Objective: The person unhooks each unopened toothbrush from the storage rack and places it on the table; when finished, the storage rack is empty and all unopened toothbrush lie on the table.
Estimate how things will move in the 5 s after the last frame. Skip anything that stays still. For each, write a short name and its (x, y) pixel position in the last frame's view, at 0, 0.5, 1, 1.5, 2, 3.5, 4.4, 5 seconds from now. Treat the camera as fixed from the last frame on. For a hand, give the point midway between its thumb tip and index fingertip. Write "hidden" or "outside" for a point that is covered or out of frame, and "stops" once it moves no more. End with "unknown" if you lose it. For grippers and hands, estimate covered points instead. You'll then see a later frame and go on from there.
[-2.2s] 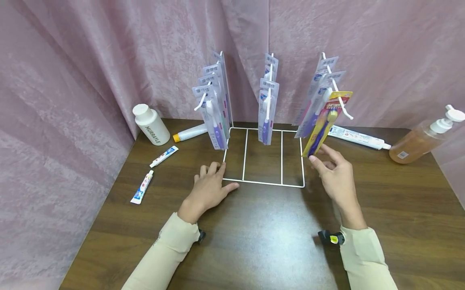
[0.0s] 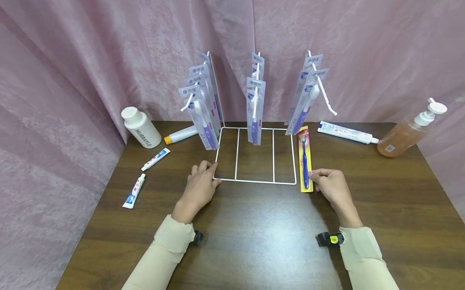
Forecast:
packaged purple toothbrush: (307, 103) (307, 103) (307, 103) (307, 103) (307, 103) (313, 105) (322, 157) (319, 168)
right hand: (306, 175) (305, 182) (305, 184) (307, 179) (306, 125) (304, 130) (321, 169) (322, 179)

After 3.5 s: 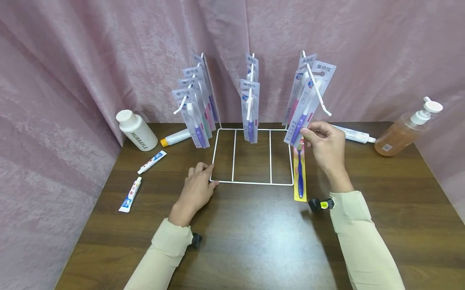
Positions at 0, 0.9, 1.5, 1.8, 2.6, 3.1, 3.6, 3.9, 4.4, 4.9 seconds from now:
packaged purple toothbrush: (309, 106) (318, 157) (316, 169) stops
packaged pink toothbrush: (296, 90) (296, 90) (296, 90) (296, 90) (296, 90) (295, 92) (301, 93) (314, 100) (334, 141) (333, 169)
right hand: (300, 131) (319, 169) (319, 179) (320, 181) (311, 127) (296, 102) (302, 105) (316, 113) (338, 145) (332, 168)

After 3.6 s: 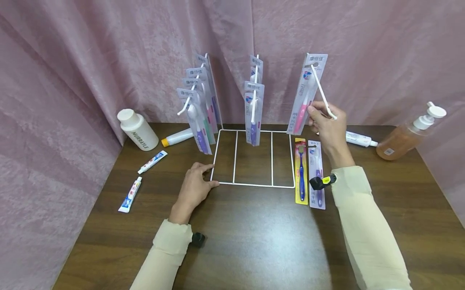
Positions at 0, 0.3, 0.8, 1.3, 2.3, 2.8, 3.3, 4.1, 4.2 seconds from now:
packaged pink toothbrush: (307, 96) (321, 103) (339, 145) (335, 172) (332, 174) (331, 173) (331, 174) (334, 181) (334, 181)
right hand: (306, 107) (320, 115) (341, 148) (334, 171) (334, 175) (335, 174) (336, 175) (272, 126) (265, 121)

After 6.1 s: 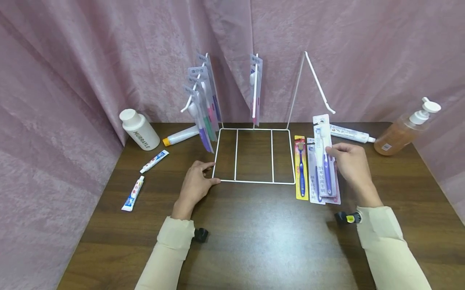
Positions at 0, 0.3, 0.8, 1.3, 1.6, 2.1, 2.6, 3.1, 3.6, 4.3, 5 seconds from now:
packaged purple toothbrush: (325, 156) (345, 170) (346, 174) stops
packaged pink toothbrush: (256, 91) (256, 91) (256, 91) (256, 91) (256, 91) (256, 91) (256, 91) (256, 91) (258, 91) (264, 92) (288, 139)
right hand: (323, 149) (345, 160) (346, 169) (347, 173) (346, 174) (347, 174) (348, 166) (293, 131) (256, 97) (259, 99) (287, 137)

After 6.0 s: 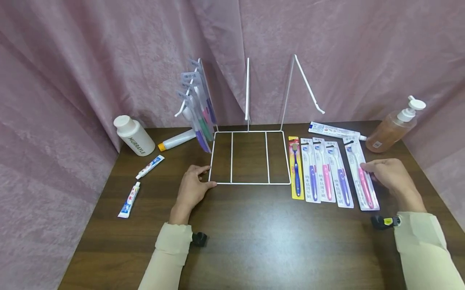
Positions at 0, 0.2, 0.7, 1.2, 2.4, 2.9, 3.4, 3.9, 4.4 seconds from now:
packaged pink toothbrush: (360, 172) (362, 175) (360, 178) (358, 177) (354, 182) stops
left hand: (211, 174) (212, 174) (212, 174) (212, 175) (212, 174) (212, 174) (213, 175) (195, 148) (198, 131)
right hand: (362, 165) (362, 168) (358, 175) (359, 175) (345, 166) (282, 167) (280, 181) (280, 174) (281, 172)

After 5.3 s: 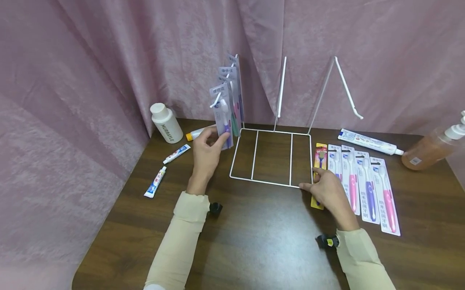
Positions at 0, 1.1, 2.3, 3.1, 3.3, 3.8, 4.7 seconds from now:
packaged purple toothbrush: (223, 118) (224, 119) (232, 151) (220, 171) (215, 171) (217, 169) (219, 170)
left hand: (225, 132) (225, 134) (227, 164) (213, 177) (211, 176) (212, 169) (213, 171)

